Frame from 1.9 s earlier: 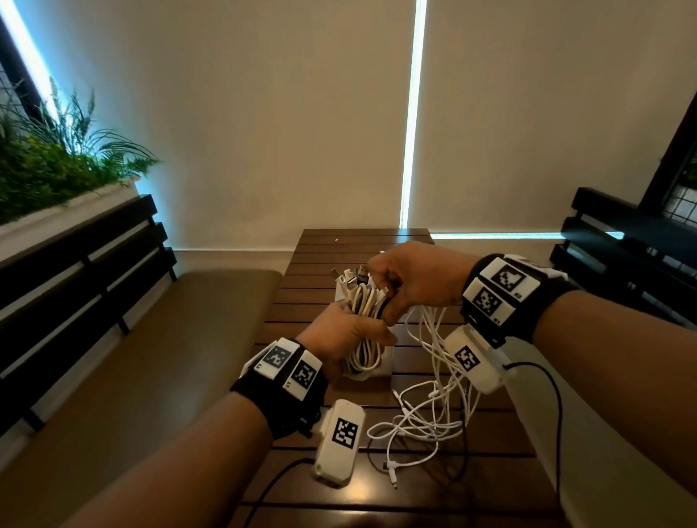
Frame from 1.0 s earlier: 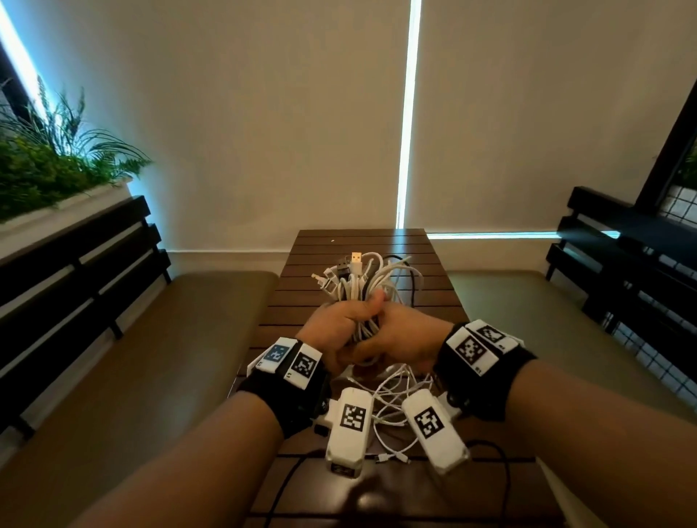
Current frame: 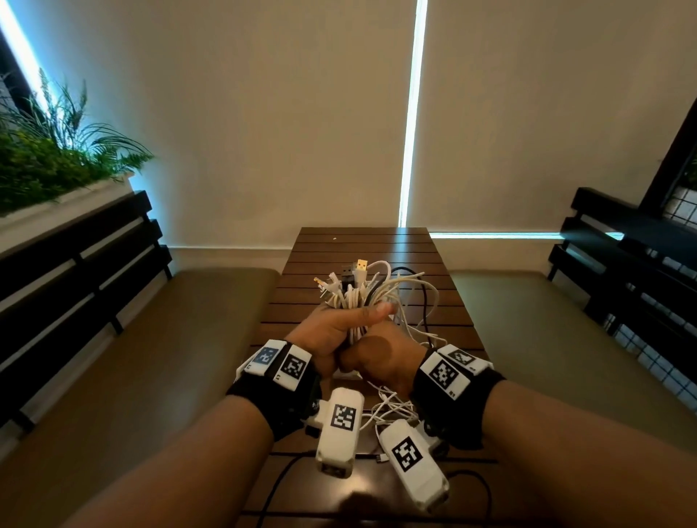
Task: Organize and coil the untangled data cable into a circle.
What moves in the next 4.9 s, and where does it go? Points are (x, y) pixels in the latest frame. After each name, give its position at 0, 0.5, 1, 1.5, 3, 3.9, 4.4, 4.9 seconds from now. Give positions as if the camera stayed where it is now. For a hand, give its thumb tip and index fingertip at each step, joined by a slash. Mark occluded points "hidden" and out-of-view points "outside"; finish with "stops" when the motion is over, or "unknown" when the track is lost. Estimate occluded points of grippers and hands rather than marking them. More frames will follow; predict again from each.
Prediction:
bundle of white and black data cables: (357, 307) (349, 314) (335, 313) (323, 307) (348, 307) (347, 309) (336, 306) (341, 306)
left hand: (394, 310)/(394, 310) (371, 303)/(380, 311) (368, 308)/(363, 316) (348, 285)/(341, 304) (368, 288)/(369, 292) (370, 299)/(376, 301) (348, 288)/(358, 296) (352, 288)/(374, 287)
right hand: (343, 362)/(332, 351) (337, 384)/(337, 352) (370, 320)/(360, 285) (370, 298)/(369, 293) (346, 252)/(326, 306) (350, 325)/(350, 338) (355, 331)/(360, 317) (358, 314)/(364, 309)

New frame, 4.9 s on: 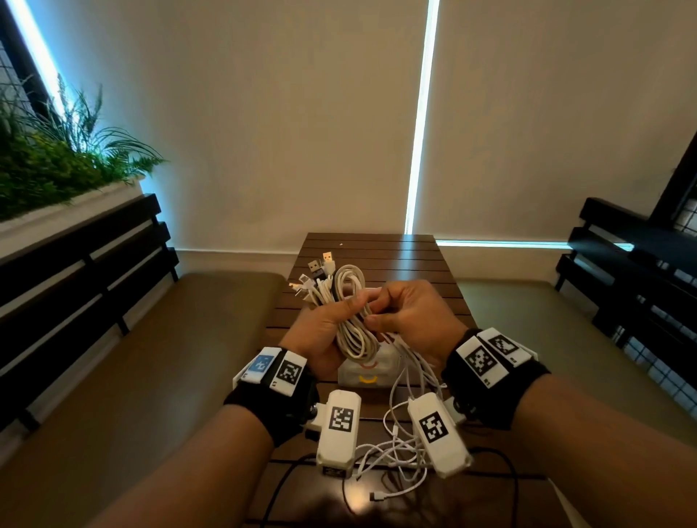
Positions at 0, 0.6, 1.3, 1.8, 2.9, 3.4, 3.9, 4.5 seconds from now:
bundle of white and black data cables: (351, 314) (348, 312) (363, 326) (340, 311) (354, 324) (365, 320) (330, 310) (329, 320)
left hand: (362, 296)/(384, 295) (355, 289)/(376, 302) (396, 327)/(389, 321) (361, 288)/(369, 303) (375, 315)/(381, 308) (393, 306)/(395, 313) (367, 282)/(373, 309) (327, 275)/(334, 303)
right hand: (368, 322)/(374, 317) (363, 325)/(371, 318) (365, 294)/(378, 288) (341, 351)/(349, 308) (348, 384)/(340, 361) (363, 370)/(357, 364) (350, 333)/(354, 322) (354, 362)/(364, 346)

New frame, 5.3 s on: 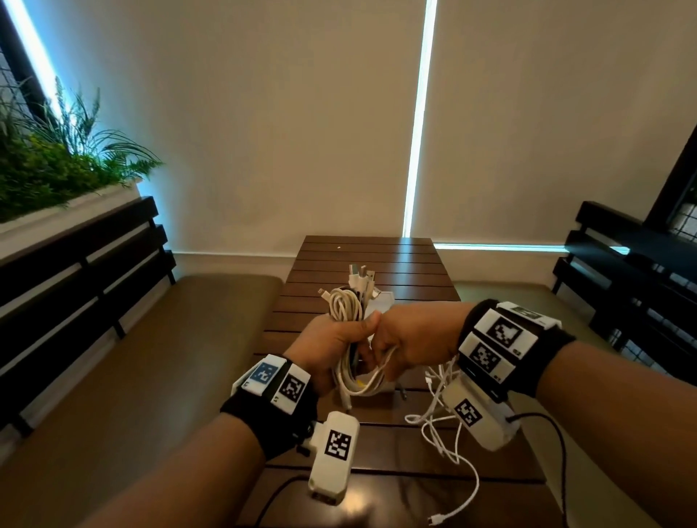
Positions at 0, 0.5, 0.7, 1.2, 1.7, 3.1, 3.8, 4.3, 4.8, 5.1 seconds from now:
bundle of white and black data cables: (352, 335) (362, 347) (364, 350) (361, 348) (368, 326) (364, 330) (346, 351) (341, 345) (338, 347) (348, 349)
left hand: (383, 319)/(377, 332) (396, 337)/(394, 353) (396, 345)/(392, 357) (388, 370)/(389, 354) (389, 326)/(394, 315) (402, 330)/(399, 332) (378, 349)/(380, 346) (375, 358)/(367, 358) (379, 351)/(372, 345) (384, 349)/(373, 351)
right hand: (380, 373)/(377, 370) (384, 365)/(381, 317) (386, 358)/(391, 315) (385, 333)/(397, 315) (348, 385)/(334, 352) (353, 385)/(341, 352) (347, 414)/(345, 390) (360, 336)/(357, 320) (372, 325)/(391, 336) (382, 308)/(389, 333)

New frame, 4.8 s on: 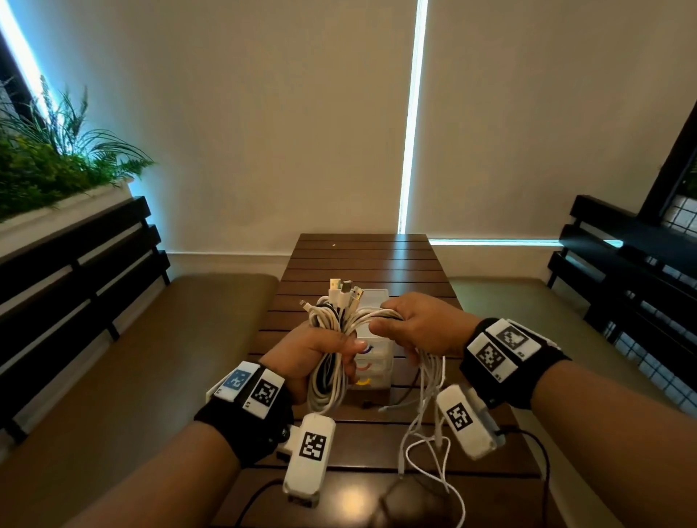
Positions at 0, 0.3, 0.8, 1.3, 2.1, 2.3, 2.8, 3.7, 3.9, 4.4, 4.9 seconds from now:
bundle of white and black data cables: (330, 346) (341, 348) (361, 351) (365, 349) (355, 359) (361, 360) (358, 347) (336, 334) (349, 342) (355, 335) (352, 332)
left hand: (371, 350)/(365, 344) (377, 348)/(365, 350) (385, 347)/(388, 341) (390, 349)/(389, 339) (383, 362)/(390, 342) (390, 359)/(395, 336) (385, 330)/(379, 329) (356, 320)/(352, 330) (368, 330)/(365, 338) (383, 328)/(377, 319) (379, 318)/(373, 313)
right hand: (364, 323)/(384, 335) (375, 306)/(382, 331) (385, 287)/(349, 330) (380, 279)/(349, 303) (372, 322)/(373, 329) (371, 319)/(374, 321) (377, 322)/(348, 329) (332, 376)/(340, 326) (328, 397)/(336, 338) (354, 395)/(343, 367) (345, 386)/(341, 363)

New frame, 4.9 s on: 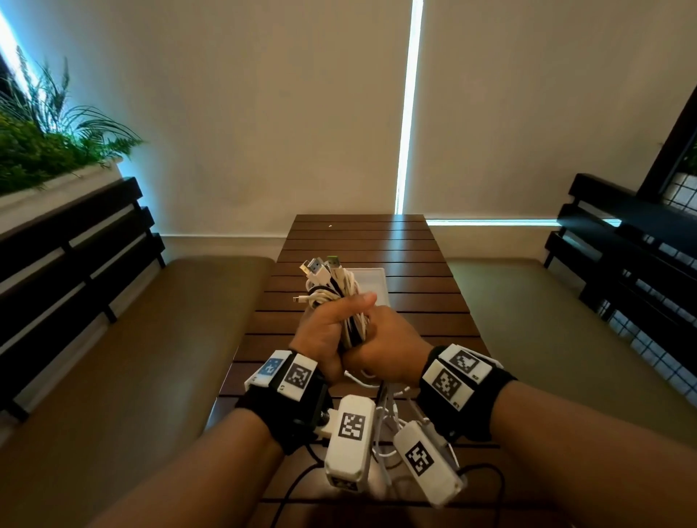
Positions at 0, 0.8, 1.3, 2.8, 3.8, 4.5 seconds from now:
bundle of white and black data cables: (346, 308) (328, 283) (323, 295) (358, 335) (340, 343) (329, 315)
left hand: (373, 293)/(368, 290) (379, 261)/(370, 285) (341, 277)/(343, 286) (376, 364)/(383, 339) (371, 357)/(378, 342) (366, 320)/(366, 316)
right hand: (340, 362)/(335, 339) (348, 303)/(349, 281) (341, 345)/(352, 323) (387, 361)/(373, 343) (369, 322)/(372, 333) (335, 349)/(363, 311)

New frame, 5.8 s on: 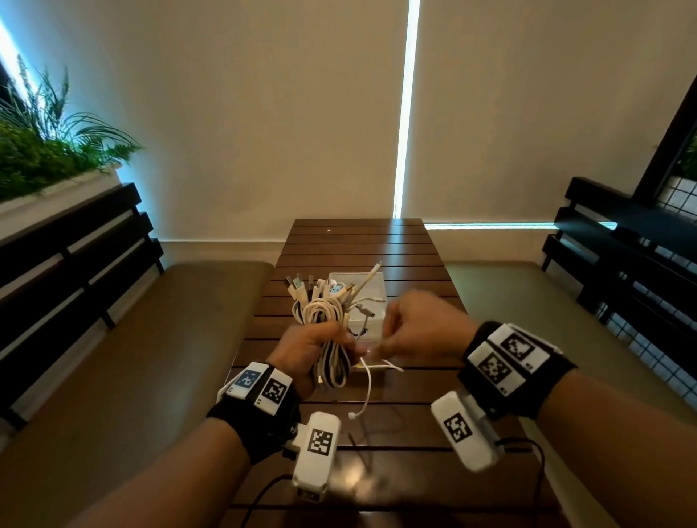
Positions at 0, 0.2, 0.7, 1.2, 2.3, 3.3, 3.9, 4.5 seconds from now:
bundle of white and black data cables: (328, 335) (333, 344) (329, 345) (334, 338) (344, 328) (326, 322) (337, 334) (347, 340)
left hand: (352, 343)/(357, 344) (357, 358)/(356, 350) (354, 361)/(360, 343) (358, 341)/(352, 341) (367, 328)/(367, 323) (345, 321)/(348, 318) (360, 338)/(372, 330) (372, 352)/(376, 337)
right hand: (367, 355)/(381, 336) (374, 328)/(359, 247) (370, 323)/(376, 319) (368, 291)/(376, 295) (364, 302)/(357, 315) (377, 358)/(378, 348) (368, 333)/(364, 315) (370, 326)/(373, 324)

